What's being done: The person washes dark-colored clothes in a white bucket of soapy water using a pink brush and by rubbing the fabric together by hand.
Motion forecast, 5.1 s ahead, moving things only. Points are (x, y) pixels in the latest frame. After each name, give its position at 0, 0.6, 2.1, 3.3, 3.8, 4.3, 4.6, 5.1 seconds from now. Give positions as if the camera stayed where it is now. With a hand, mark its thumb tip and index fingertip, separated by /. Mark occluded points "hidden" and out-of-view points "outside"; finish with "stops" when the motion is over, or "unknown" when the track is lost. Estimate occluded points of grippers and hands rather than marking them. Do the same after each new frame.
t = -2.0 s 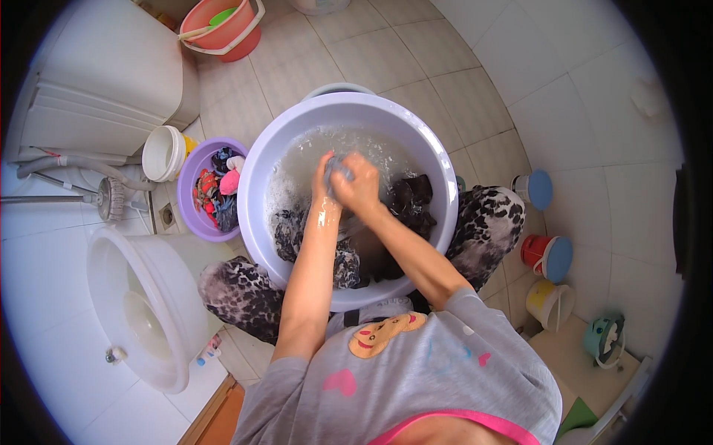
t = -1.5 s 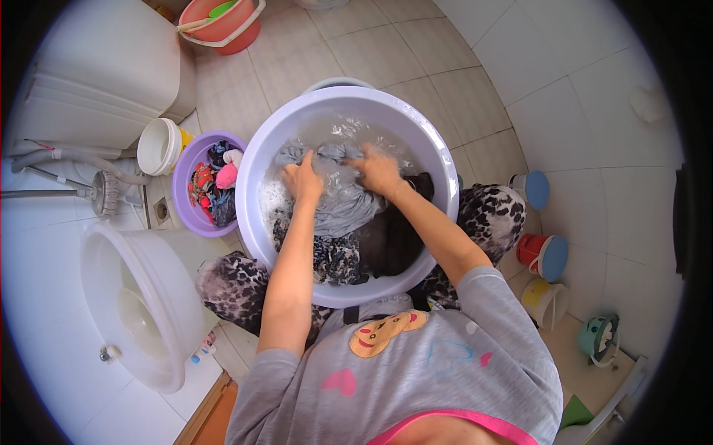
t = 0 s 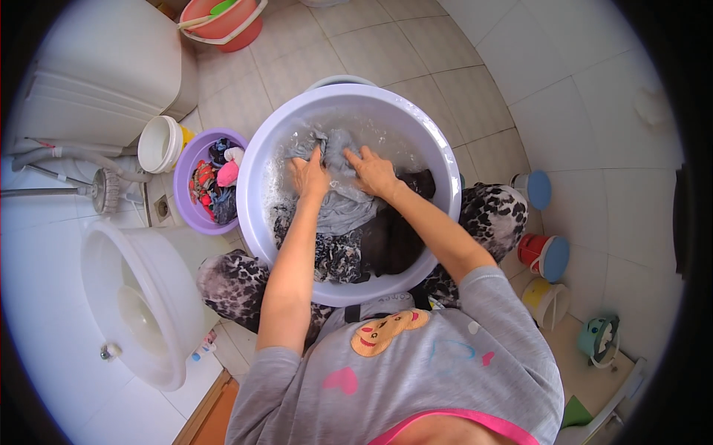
gray garment: (339, 187) (330, 173) (331, 165) (338, 169) (336, 173) (318, 175) (329, 161) (335, 174)
left hand: (321, 163)/(308, 145) (324, 141)/(340, 138) (316, 141)/(331, 136) (318, 138)/(328, 134) (315, 150)/(312, 139) (309, 143)/(312, 138) (316, 140)/(331, 139) (310, 145)/(301, 134)
right hand: (358, 170)/(355, 151) (323, 198)/(324, 170) (331, 153)/(337, 148) (324, 156)/(331, 146) (351, 147)/(359, 133) (317, 201)/(320, 175) (326, 157)/(334, 150) (361, 158)/(355, 139)

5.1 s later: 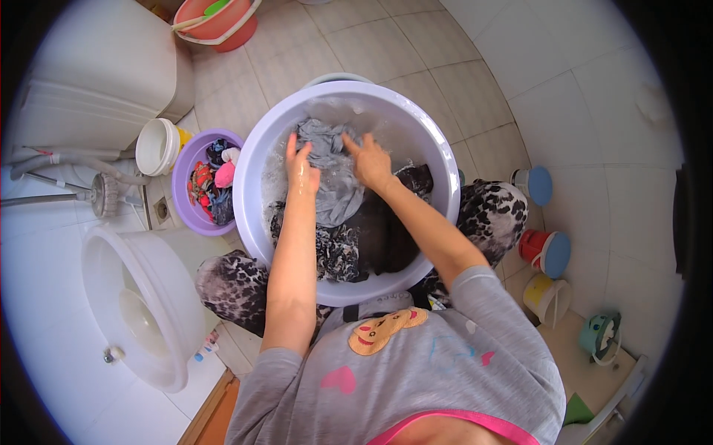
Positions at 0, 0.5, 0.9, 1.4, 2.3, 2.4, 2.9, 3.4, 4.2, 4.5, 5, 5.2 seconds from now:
gray garment: (333, 172) (333, 177) (338, 171) (323, 163) (329, 154) (315, 165) (334, 160) (338, 168) (348, 174) (345, 183) (334, 158) (325, 168)
left hand: (307, 144)/(298, 133) (320, 188)/(327, 183) (328, 179)/(329, 178) (319, 152)/(335, 146) (314, 145)/(309, 141) (307, 139)/(320, 132) (325, 141)/(336, 139) (301, 155)/(288, 150) (318, 139)/(327, 139) (314, 161)/(308, 145) (315, 136)/(333, 134) (321, 139)/(335, 140)
right hand: (359, 156)/(352, 137) (359, 179)/(366, 157) (365, 170)/(374, 151) (315, 197)/(315, 183) (341, 158)/(340, 139) (322, 191)/(315, 171) (327, 156)/(335, 152) (361, 149)/(361, 133) (348, 137)/(354, 138) (367, 155)/(362, 138) (325, 164)/(328, 155) (323, 169)/(329, 162)

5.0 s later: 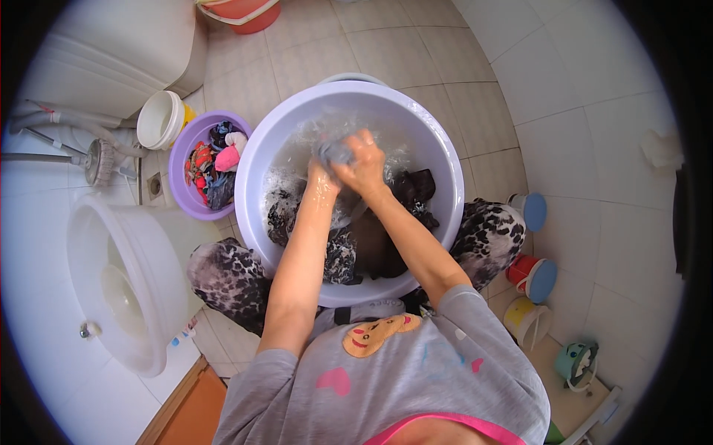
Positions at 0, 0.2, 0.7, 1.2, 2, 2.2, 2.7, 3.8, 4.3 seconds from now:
gray garment: (336, 159) (327, 168) (341, 187) (344, 159) (338, 175) (320, 168) (346, 176) (341, 168) (349, 171)
left hand: (319, 135)/(337, 135) (325, 138)/(339, 142) (317, 159)/(313, 137) (331, 133)/(344, 133) (323, 147)/(318, 140) (315, 134)/(328, 130) (325, 133)/(335, 136) (304, 150)/(290, 137) (322, 141)/(320, 133)
right hand: (329, 165)/(332, 155) (326, 169)/(332, 163) (362, 157)/(358, 140) (333, 152)/(340, 142) (354, 150)/(355, 136) (315, 197)/(313, 177) (352, 142)/(356, 138) (365, 125)/(351, 123) (359, 122)/(364, 115)

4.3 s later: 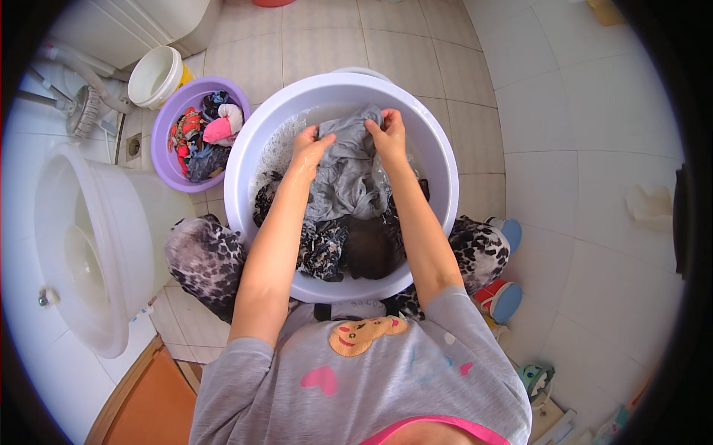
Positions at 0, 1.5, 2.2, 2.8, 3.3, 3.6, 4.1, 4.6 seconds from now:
gray garment: (348, 167) (337, 184) (330, 153) (335, 180) (338, 127) (335, 159) stops
left hand: (327, 130)/(325, 122) (302, 128)/(314, 127) (331, 120)/(337, 129) (347, 148)/(343, 129) (319, 93)/(316, 69) (307, 149)/(318, 121) (328, 127)/(349, 133) (326, 140)/(320, 127)
right hand: (369, 120)/(375, 114) (343, 133)/(346, 127) (332, 135)/(336, 146) (339, 127)/(340, 130) (360, 151)/(366, 129) (358, 158)/(356, 138) (308, 191)/(315, 171) (359, 148)/(366, 130)

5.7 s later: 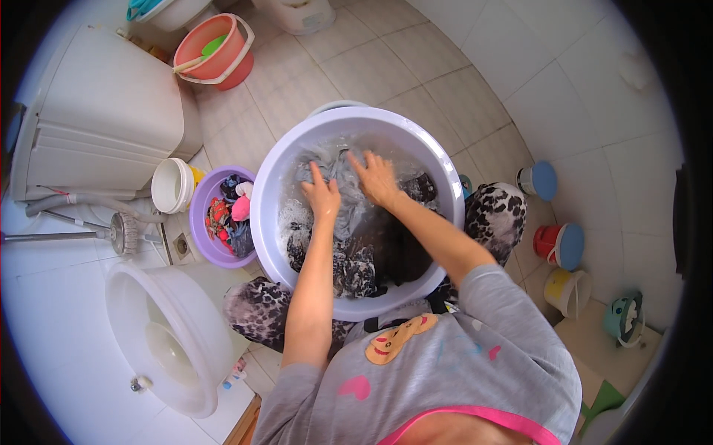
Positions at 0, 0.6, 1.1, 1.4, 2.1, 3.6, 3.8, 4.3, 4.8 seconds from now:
gray garment: (342, 191) (334, 189) (355, 196) (337, 192) (352, 199) (341, 189) (327, 187) (343, 193) (329, 191)
left hand: (326, 178)/(307, 168) (342, 181)/(339, 173) (333, 188)/(322, 174) (319, 168)/(329, 164) (328, 201)/(317, 183) (323, 175)/(310, 174) (314, 167)/(326, 159) (324, 173)/(315, 163) (314, 167)/(331, 159)
right hand: (362, 174)/(356, 160) (317, 209)/(322, 197) (364, 178)/(362, 163) (322, 226)/(320, 210) (368, 181)/(355, 166) (356, 174)/(356, 155) (328, 224)/(321, 205) (356, 167)/(358, 154) (327, 225)/(324, 208)

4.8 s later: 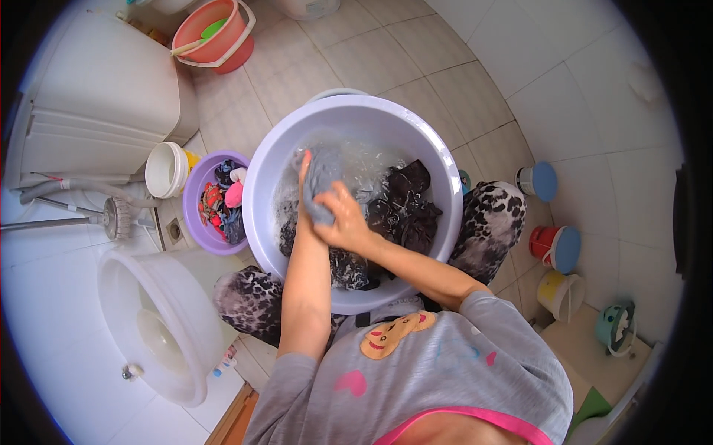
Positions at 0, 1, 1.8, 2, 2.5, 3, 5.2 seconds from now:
gray garment: (324, 180) (331, 179) (339, 184) (329, 181) (341, 184) (339, 163) (352, 197)
left hand: (310, 154)/(328, 147) (311, 157)/(328, 152) (322, 160)/(312, 155) (315, 160)/(331, 153) (319, 178)/(305, 161) (323, 171)/(336, 147) (350, 190)/(356, 186)
right hand: (321, 215)/(319, 198) (319, 211)/(315, 193) (346, 162)/(347, 150) (316, 211)/(314, 196) (354, 164)/(355, 147) (340, 179)/(337, 139) (344, 156)/(331, 152)

